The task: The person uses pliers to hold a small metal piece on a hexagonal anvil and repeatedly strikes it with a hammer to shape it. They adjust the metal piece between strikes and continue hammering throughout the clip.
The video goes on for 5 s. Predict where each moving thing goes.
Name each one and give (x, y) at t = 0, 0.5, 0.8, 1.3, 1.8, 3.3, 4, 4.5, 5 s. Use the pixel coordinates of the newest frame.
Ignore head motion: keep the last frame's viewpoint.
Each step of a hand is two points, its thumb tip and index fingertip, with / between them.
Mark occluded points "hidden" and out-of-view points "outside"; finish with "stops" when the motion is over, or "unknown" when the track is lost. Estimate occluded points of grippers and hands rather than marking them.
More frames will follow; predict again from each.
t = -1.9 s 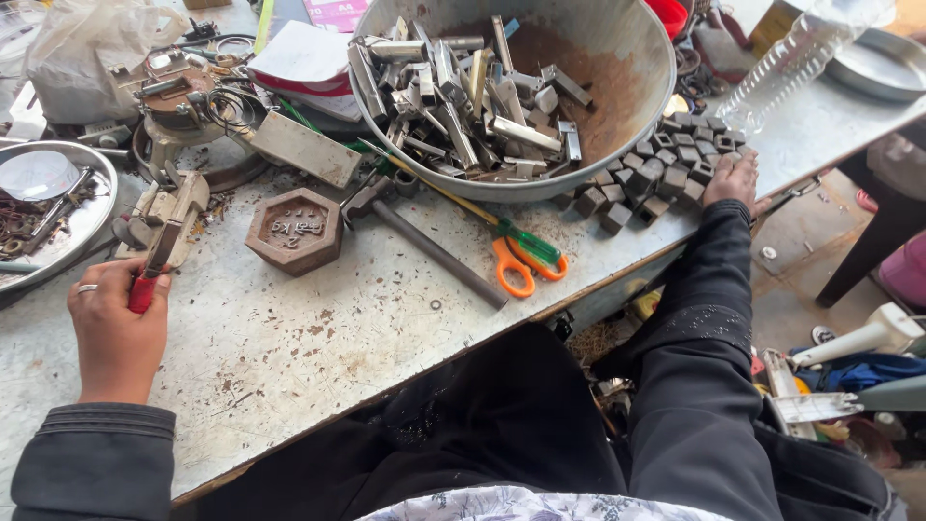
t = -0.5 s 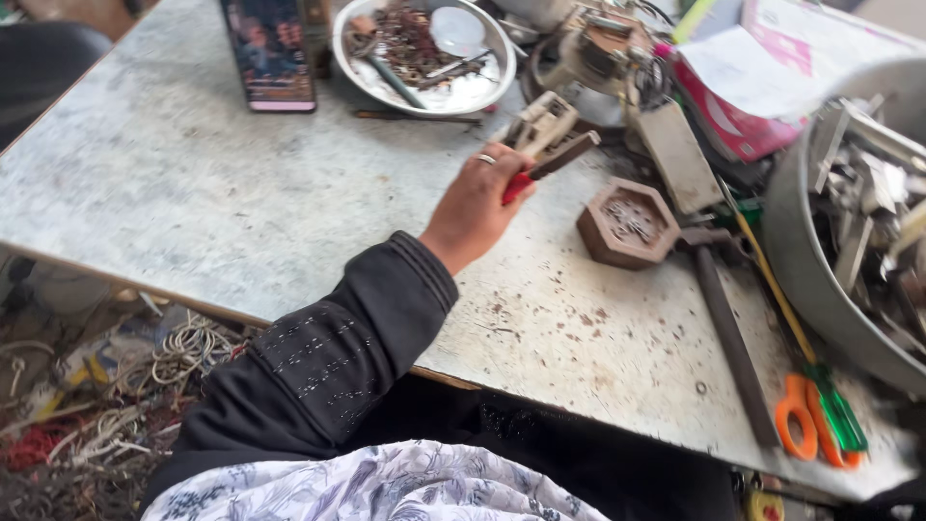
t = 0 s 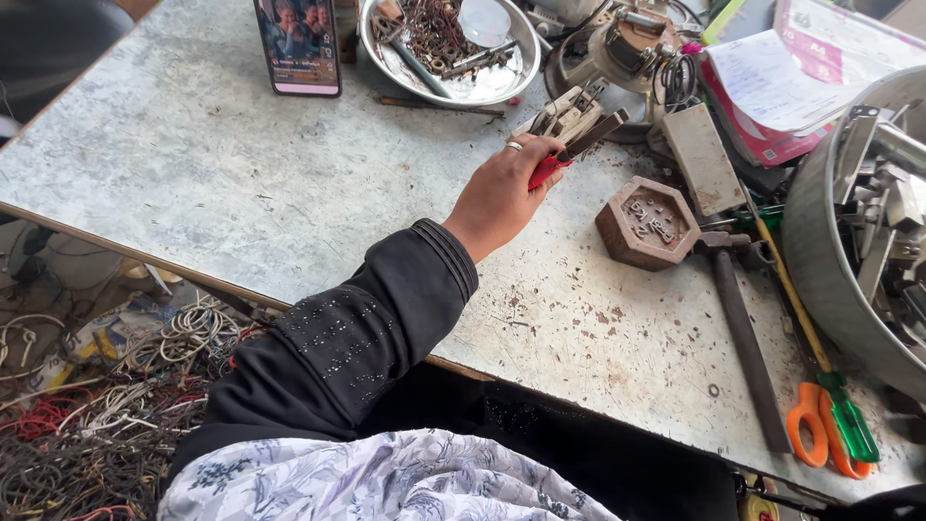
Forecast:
red-handled pliers: (570, 151) (569, 149) (557, 151) (561, 146) (549, 143) (539, 143) (540, 149) (548, 168) (543, 181)
metal bar with block end: hidden hidden (766, 140) (670, 179) (672, 180) (624, 204) (629, 207) (647, 208) (633, 213)
left hand: (560, 173)/(557, 147) (561, 171)/(562, 142) (548, 163)/(556, 120) (523, 163)/(540, 111) (507, 159)/(533, 104) (500, 133)/(531, 79) (510, 158)/(523, 102) (526, 169)/(519, 137) (514, 172)/(504, 160)

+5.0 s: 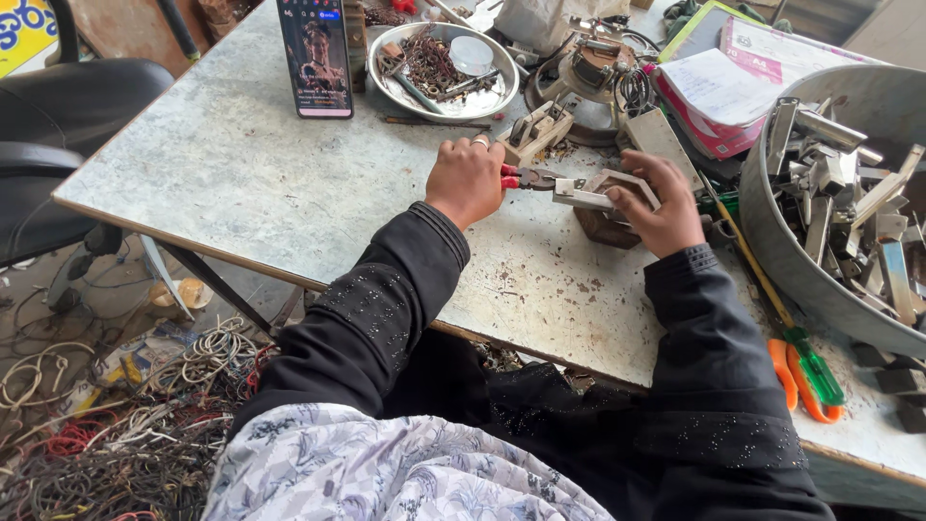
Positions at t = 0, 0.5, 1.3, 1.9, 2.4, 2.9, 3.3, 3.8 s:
red-handled pliers: (521, 178) (513, 172) (517, 155) (516, 167) (508, 180) (504, 176) (504, 174) (510, 161)
claw hammer: (686, 238) (686, 238) (667, 292) (666, 330) (666, 348) (659, 352) (661, 353) (602, 224)
metal bar with block end: (596, 197) (589, 191) (612, 165) (591, 190) (584, 194) (579, 185) (577, 181) (581, 172)
left hand: (496, 172)/(487, 163) (485, 163)/(482, 158) (497, 160)/(489, 148) (491, 157)/(483, 156) (489, 163)/(477, 166) (475, 167)/(471, 165) (476, 166)/(473, 164) (477, 157)/(475, 159)
right hand: (609, 192)/(625, 155) (699, 307)/(732, 282) (732, 332)/(757, 304) (737, 348)/(736, 319) (691, 351)/(721, 318) (674, 357)/(711, 319) (681, 347)/(727, 303) (651, 278)/(673, 222)

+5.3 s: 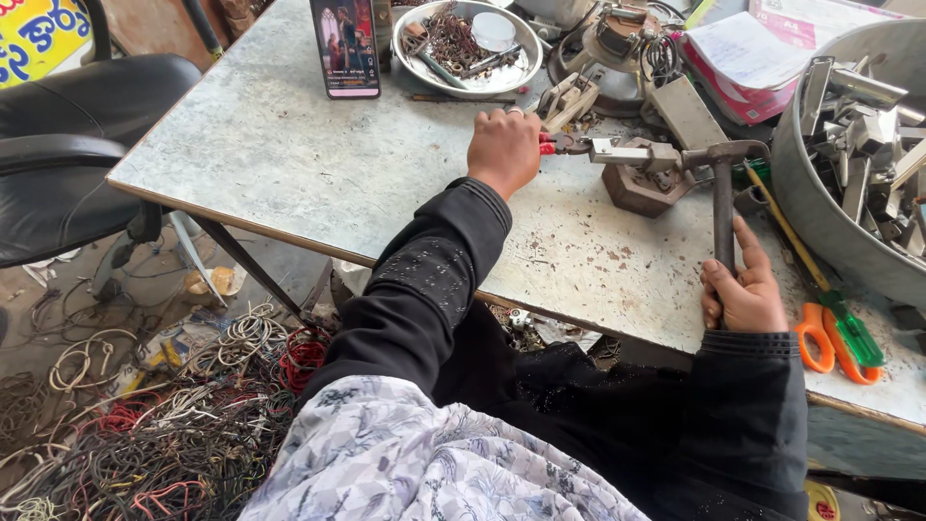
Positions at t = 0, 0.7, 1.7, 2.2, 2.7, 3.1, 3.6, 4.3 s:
claw hammer: (723, 210) (726, 215) (727, 215) (729, 213) (730, 211) (730, 211) (731, 212) (908, 216)
right hand: (708, 265)/(736, 220) (712, 269)/(739, 224) (710, 271)/(740, 225) (711, 267)/(742, 223) (713, 268)/(743, 222) (712, 267)/(743, 222) (713, 269)/(745, 225) (810, 256)/(880, 240)

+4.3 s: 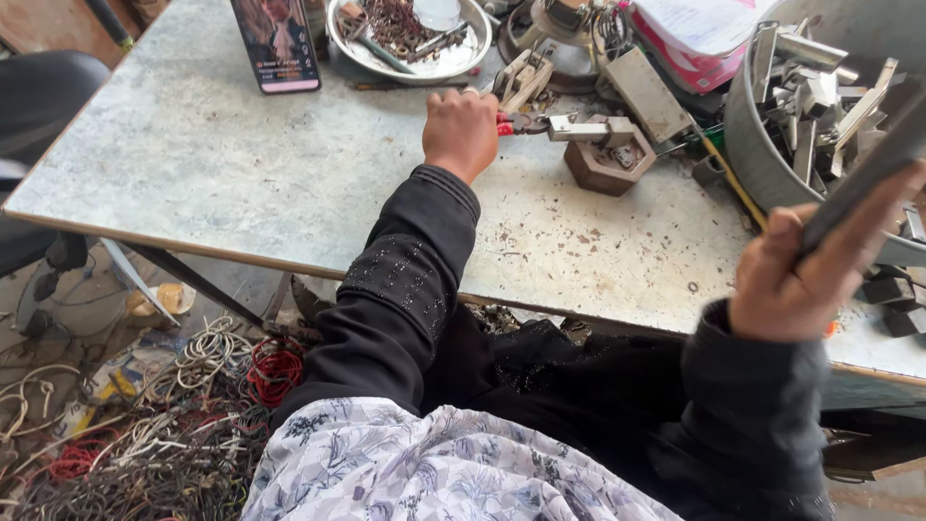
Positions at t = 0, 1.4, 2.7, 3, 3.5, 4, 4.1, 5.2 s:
red-handled pliers: (514, 124) (521, 125) (525, 122) (528, 123) (530, 115) stops
claw hammer: (865, 181) (672, 159) (665, 164) (661, 166) (900, 199) (816, 173) (806, 173) (675, 173)
left hand: (483, 112)/(480, 114) (492, 140)/(489, 102) (492, 110)/(502, 98) (501, 107)/(503, 102) (503, 102)/(510, 91) (508, 100)/(517, 88) (507, 101)/(520, 87) (517, 104)/(516, 92)
right hand: (775, 226)/(840, 206) (663, 229)/(691, 181) (658, 229)/(686, 182) (657, 234)/(685, 187) (837, 213)/(855, 210) (754, 231)/(811, 172) (753, 227)/(816, 172) (668, 243)/(701, 193)

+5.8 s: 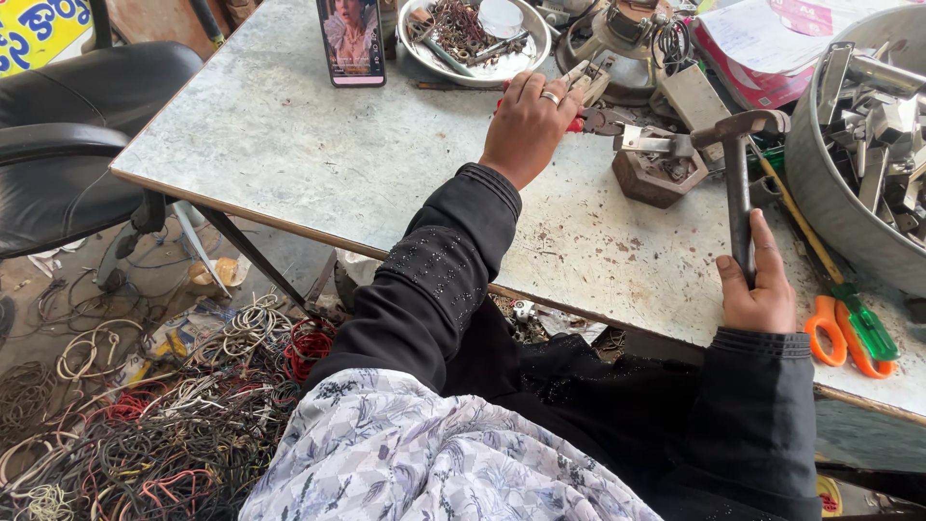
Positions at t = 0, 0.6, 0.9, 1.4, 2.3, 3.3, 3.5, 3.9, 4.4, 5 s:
red-handled pliers: (586, 122) (576, 134) (575, 144) (579, 144) (587, 136) (577, 142) stops
claw hammer: (738, 188) (742, 190) (745, 189) (743, 183) (736, 170) (789, 170) (767, 172) (722, 183) (729, 180) (899, 326)
metal bar with block end: (653, 143) (649, 142) (652, 147) (658, 134) (661, 126) (655, 147) stops
left hand: (563, 110)/(573, 90) (545, 128)/(547, 125) (558, 147)/(546, 133) (557, 150)/(544, 150) (557, 145)/(546, 146) (549, 129)/(548, 125) (550, 125)/(550, 123) (558, 123)/(555, 120) stops
right hand: (720, 261)/(763, 212) (722, 262)/(762, 216) (722, 261)/(763, 215) (723, 259)/(763, 213) (729, 247)/(749, 201) (749, 245)/(771, 220) (738, 245)/(770, 217) (714, 251)/(748, 211) (720, 253)/(757, 210) (849, 324)/outside

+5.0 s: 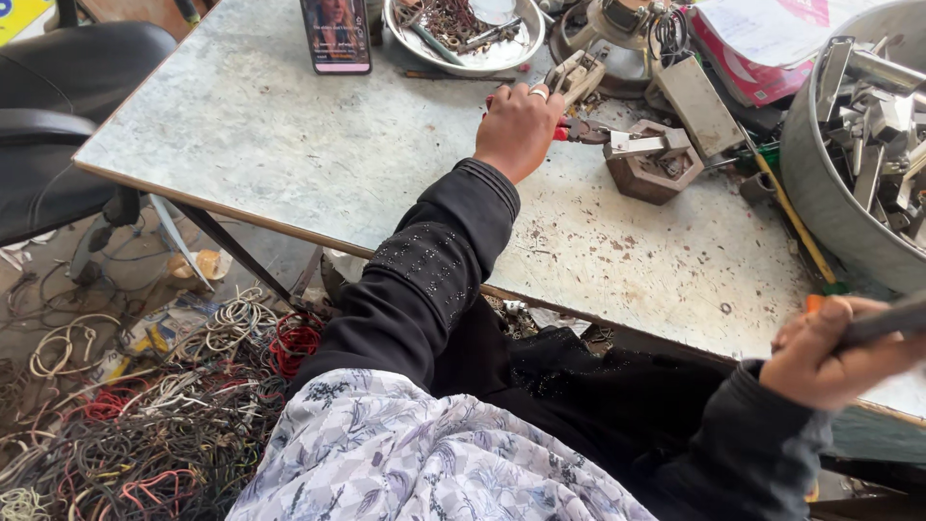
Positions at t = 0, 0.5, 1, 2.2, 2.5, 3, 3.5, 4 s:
claw hammer: (886, 320) (829, 185) (741, 168) (717, 184) (754, 182) (717, 158) (733, 168) (715, 164)
metal bar with block end: (647, 143) (643, 138) (643, 137) (640, 141) (643, 135) (630, 135) (638, 136) (627, 139)
right hand: (836, 318)/(919, 314) (749, 246)/(817, 218) (708, 246)/(768, 203) (700, 255)/(746, 208) (737, 262)/(776, 215) (722, 238)/(746, 184) (744, 251)/(771, 211) (727, 247)/(748, 190)

